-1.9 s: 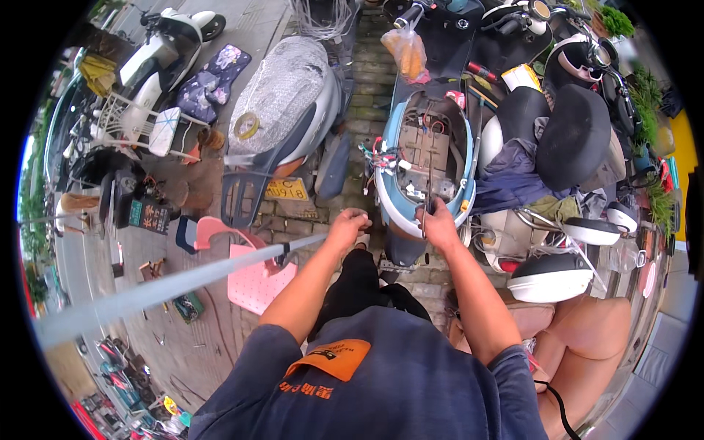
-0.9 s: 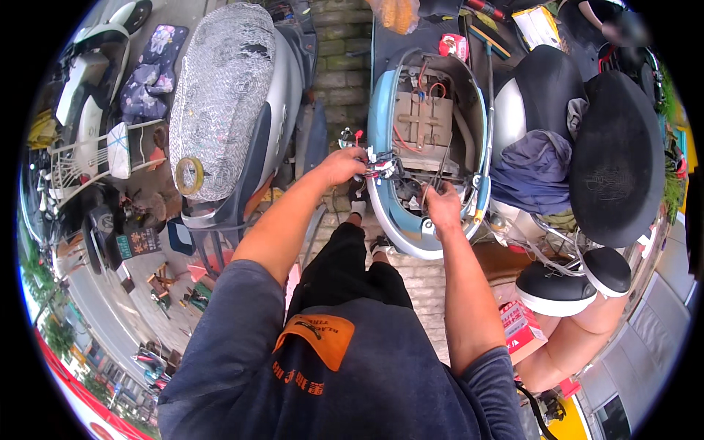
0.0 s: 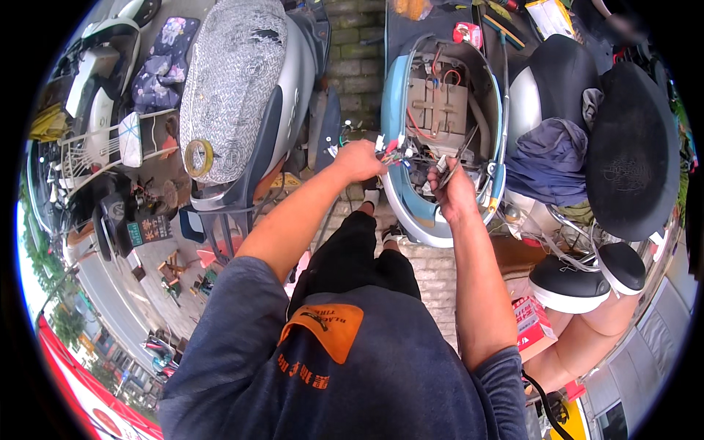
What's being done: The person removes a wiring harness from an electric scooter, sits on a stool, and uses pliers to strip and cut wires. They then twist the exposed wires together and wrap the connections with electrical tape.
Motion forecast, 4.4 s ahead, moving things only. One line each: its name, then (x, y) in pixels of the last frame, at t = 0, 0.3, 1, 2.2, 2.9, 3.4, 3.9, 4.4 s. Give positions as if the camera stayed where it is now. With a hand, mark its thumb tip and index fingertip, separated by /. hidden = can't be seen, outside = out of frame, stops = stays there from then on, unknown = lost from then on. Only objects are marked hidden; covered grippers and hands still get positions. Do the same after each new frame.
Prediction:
black controller box with multicolored wiring harness: (387, 154) (379, 149) (378, 150) (375, 149) (373, 149) (370, 145) (366, 137) (363, 132)
metal scissors: (453, 165) (455, 168) (446, 172) (409, 206) (404, 202) (406, 225) (424, 238) (420, 189)
left hand: (380, 173)/(372, 159) (380, 148)/(375, 149) (380, 146)/(375, 148) (374, 147)/(369, 151) (378, 151)/(374, 155) (385, 153)/(374, 151) (389, 155)/(383, 137) (402, 159)/(387, 143)
right hand: (450, 157)/(440, 161) (447, 168)/(442, 174) (436, 178)/(437, 185) (406, 198)/(399, 222) (404, 188)/(395, 214) (398, 227)/(399, 248) (414, 240)/(418, 257) (412, 187)/(407, 205)

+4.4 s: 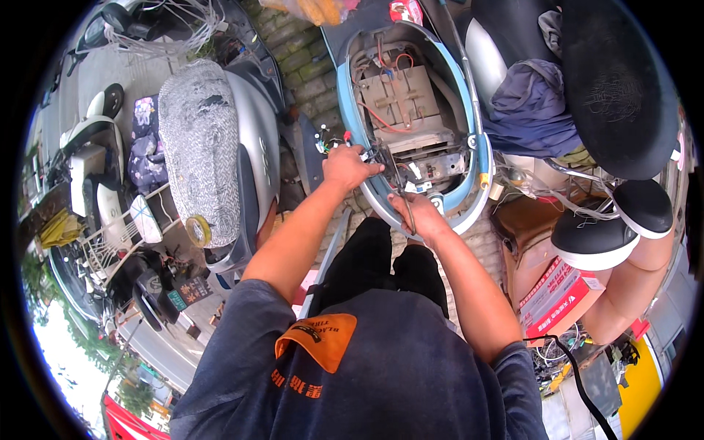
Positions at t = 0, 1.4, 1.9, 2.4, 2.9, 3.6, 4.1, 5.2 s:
black controller box with multicolored wiring harness: (343, 147) (353, 149) (356, 139) (351, 136) (345, 133) (343, 131) (346, 134) (337, 137)
metal scissors: (400, 192) (404, 210) (407, 204) (386, 180) (385, 182) (387, 181) (398, 177) (406, 215)
left hand: (378, 167)/(360, 156) (366, 164)/(362, 150) (356, 143)/(350, 136) (351, 139)/(344, 131) (355, 156)/(350, 147) (351, 147)/(347, 139) (354, 135)/(355, 139) (352, 143)/(341, 131)
right hand: (390, 195)/(395, 211) (396, 215)/(395, 230) (396, 203)/(398, 219) (378, 165)/(375, 189) (378, 167)/(380, 194) (374, 180)/(386, 204) (387, 165)/(403, 196) (399, 216)/(402, 233)

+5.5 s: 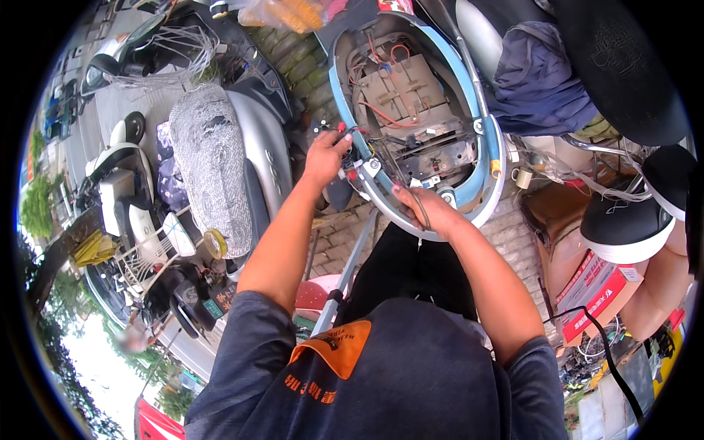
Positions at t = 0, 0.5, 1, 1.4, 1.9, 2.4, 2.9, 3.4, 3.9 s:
black controller box with multicolored wiring harness: (343, 154) (355, 173) (354, 178) (354, 182) (355, 180) (348, 178) (346, 185) (335, 209) (362, 192)
metal scissors: (405, 192) (381, 161) (384, 178) (381, 166) (394, 200) (382, 164) (376, 155) (427, 235) (400, 196)
left hand: (349, 136)/(345, 137) (342, 125)/(347, 144) (341, 129)/(351, 147) (351, 138)/(352, 159) (346, 132)/(348, 152) (347, 130)/(347, 152) (345, 145)/(341, 165) (310, 192)/(320, 210) (377, 216)/(356, 203)
right hand: (394, 187)/(402, 210) (370, 146)/(379, 180) (376, 170)/(387, 200) (370, 155)/(383, 187) (381, 192)/(392, 217) (374, 147)/(380, 180) (363, 145)/(381, 177) (411, 231)/(430, 241) (387, 192)/(418, 215)

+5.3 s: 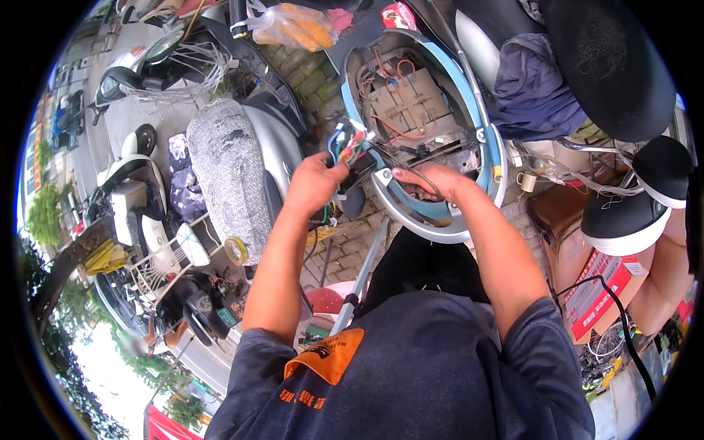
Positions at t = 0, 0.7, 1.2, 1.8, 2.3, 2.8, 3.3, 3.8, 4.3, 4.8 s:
black controller box with multicolored wiring harness: (349, 157) (335, 174) (332, 232) (403, 347) (399, 403) (425, 414) (455, 429) (471, 433) (478, 433) (476, 437)
metal scissors: (407, 174) (390, 170) (445, 248) (442, 323) (424, 391) (451, 410) (473, 409) (474, 418) (465, 439) (468, 439)
left hand: (345, 168)/(339, 171) (325, 184)/(326, 187) (314, 234)/(325, 232) (373, 365)/(393, 348) (375, 416)/(376, 402) (397, 423)/(395, 414) outside outside outside outside/(470, 437)
right hand: (393, 171)/(416, 190) (372, 161)/(396, 189) (445, 272)/(447, 263) (435, 350)/(423, 313) (423, 404)/(412, 386) (447, 412)/(432, 407) (473, 411)/(457, 410) (480, 423)/(467, 412) (479, 439)/(471, 429) (483, 439)/(470, 434)

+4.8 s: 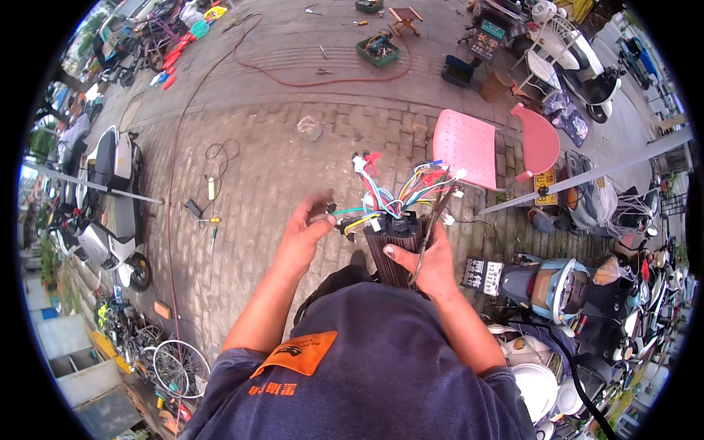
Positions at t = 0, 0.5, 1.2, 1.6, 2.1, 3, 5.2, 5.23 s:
black controller box with multicolored wiring harness: (394, 229) (393, 219) (383, 210) (399, 174) (310, 124) (307, 91) outside outside
metal scissors: (433, 220) (404, 238) (395, 233) (412, 203) (436, 162) hidden outside outside
left hand: (336, 217)/(331, 195) (389, 228)/(372, 184) (367, 205)/(371, 201) (374, 168)/(376, 166) (302, 124)/(304, 126) (316, 89)/(312, 94) outside outside
right hand: (387, 247)/(410, 219) (381, 260)/(411, 224) (387, 249)/(401, 209) (417, 203)/(428, 173) (436, 148)/(448, 154) (441, 75)/(446, 83) outside outside

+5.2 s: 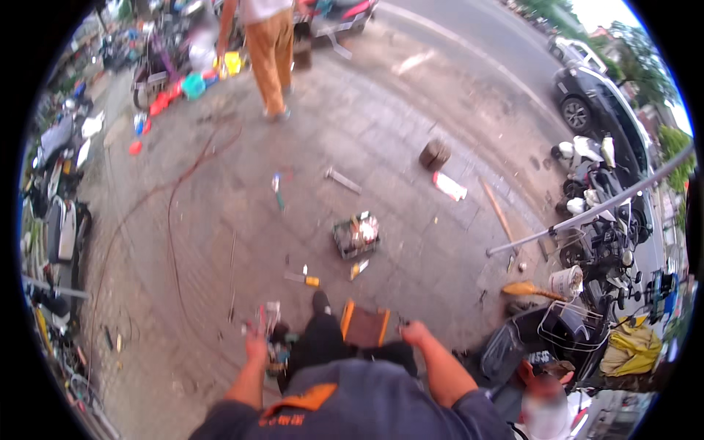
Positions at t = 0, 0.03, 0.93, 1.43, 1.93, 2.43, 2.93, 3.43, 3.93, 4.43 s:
black controller box with multicolored wiring harness: (268, 322) (266, 316) (328, 268) (334, 240) (336, 250) (344, 278) (338, 266) (350, 291) (351, 279) (345, 271)
metal scissors: (401, 324) (401, 320) (366, 283) stops
small wooden folding stool: (365, 324) (365, 324) (365, 324) (354, 320) (352, 313) stops
left hand: (258, 328)/(254, 327) (259, 321)/(256, 320) (326, 272)/(328, 273) (332, 248)/(333, 250) (330, 255)/(330, 250) (339, 270)/(342, 271) (333, 259)/(325, 251) (337, 269)/(341, 268) stops
right hand: (393, 327)/(403, 328) (394, 323)/(404, 325) (360, 299)/(356, 293) (365, 325)/(365, 325) (343, 272)/(345, 268) (342, 262)/(341, 260) (348, 259)/(345, 256) (345, 261)/(344, 262) stops

